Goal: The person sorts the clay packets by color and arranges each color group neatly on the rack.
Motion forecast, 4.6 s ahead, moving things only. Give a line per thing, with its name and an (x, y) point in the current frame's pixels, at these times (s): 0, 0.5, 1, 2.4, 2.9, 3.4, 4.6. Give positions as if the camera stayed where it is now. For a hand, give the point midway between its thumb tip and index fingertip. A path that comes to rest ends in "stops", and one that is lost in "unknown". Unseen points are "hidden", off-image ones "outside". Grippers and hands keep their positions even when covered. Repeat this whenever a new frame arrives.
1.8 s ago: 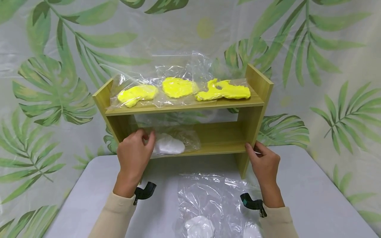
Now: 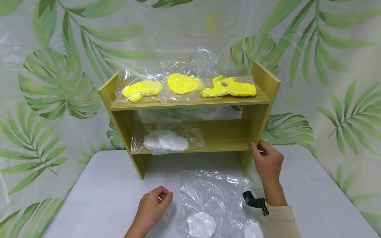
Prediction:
white clay in clear bag: (201, 223) (201, 223) (201, 223) (201, 224) (201, 224) (196, 219) (194, 211)
left hand: (174, 194) (184, 211) (187, 213) (192, 219) (192, 219) (188, 212) (189, 201)

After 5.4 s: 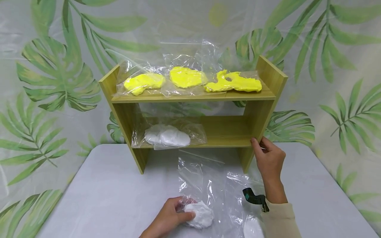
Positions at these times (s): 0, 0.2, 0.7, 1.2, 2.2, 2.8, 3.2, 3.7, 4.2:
white clay in clear bag: (199, 214) (203, 219) (207, 224) (207, 224) (199, 190) (202, 163) (212, 150) (215, 132) (207, 126)
left hand: (198, 208) (201, 213) (205, 221) (204, 220) (196, 185) (201, 158) (209, 145) (212, 127) (204, 121)

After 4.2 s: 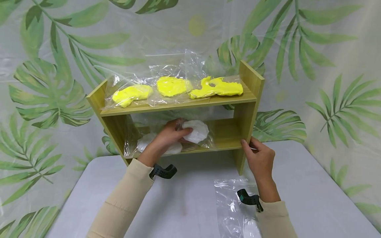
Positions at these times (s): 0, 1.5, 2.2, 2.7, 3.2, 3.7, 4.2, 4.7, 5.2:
left hand: (194, 126) (185, 134) (184, 130) (179, 128) (181, 138) (187, 153) (186, 169) (203, 195) (210, 221)

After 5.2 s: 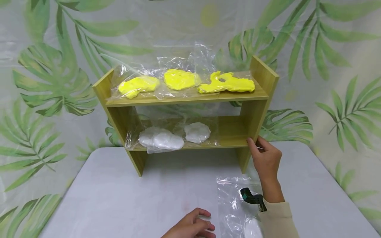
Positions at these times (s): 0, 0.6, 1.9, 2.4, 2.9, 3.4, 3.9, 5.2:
white clay in clear bag: (252, 227) (252, 227) (236, 226) (239, 228) (241, 227) (241, 226) (226, 227) (209, 219)
left hand: (212, 218) (219, 226) (210, 217) (218, 224) (217, 222) (225, 225) (208, 214) (205, 210)

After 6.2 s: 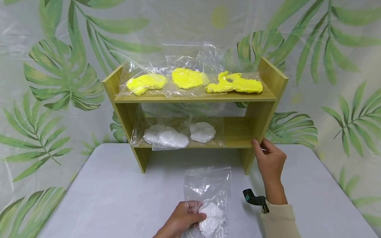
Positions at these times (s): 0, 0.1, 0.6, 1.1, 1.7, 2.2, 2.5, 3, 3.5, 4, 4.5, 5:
white clay in clear bag: (211, 218) (211, 218) (211, 219) (212, 220) (212, 207) (206, 170) (210, 151) (220, 130) (226, 124) (229, 126) (234, 128) (236, 131)
left hand: (209, 211) (209, 211) (209, 207) (212, 207) (211, 190) (198, 156) (203, 139) (213, 120) (220, 117) (226, 119) (229, 122) (226, 119)

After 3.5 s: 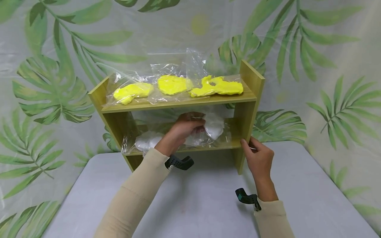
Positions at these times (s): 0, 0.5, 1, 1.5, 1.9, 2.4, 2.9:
white clay in clear bag: (214, 126) (217, 127) (222, 129) (225, 132) stops
left hand: (207, 119) (214, 121) (217, 123) (214, 121) (209, 117) (196, 123) (165, 123)

